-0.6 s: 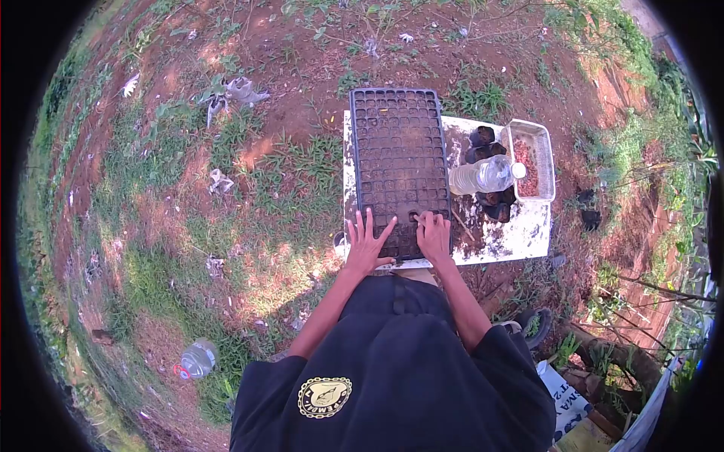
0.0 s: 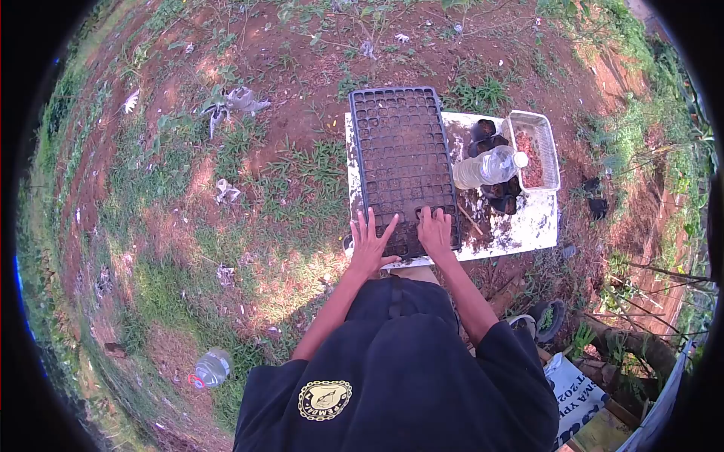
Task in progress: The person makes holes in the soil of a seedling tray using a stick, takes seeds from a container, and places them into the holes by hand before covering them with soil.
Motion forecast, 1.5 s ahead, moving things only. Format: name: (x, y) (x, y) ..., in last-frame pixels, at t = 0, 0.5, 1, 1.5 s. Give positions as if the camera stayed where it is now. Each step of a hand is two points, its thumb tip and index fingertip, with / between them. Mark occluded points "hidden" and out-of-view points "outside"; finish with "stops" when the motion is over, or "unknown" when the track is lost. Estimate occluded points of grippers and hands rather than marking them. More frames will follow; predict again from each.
right hand: (420, 221)/(423, 214) (430, 225)/(428, 215) (429, 226)/(433, 202) (424, 230)/(429, 204)

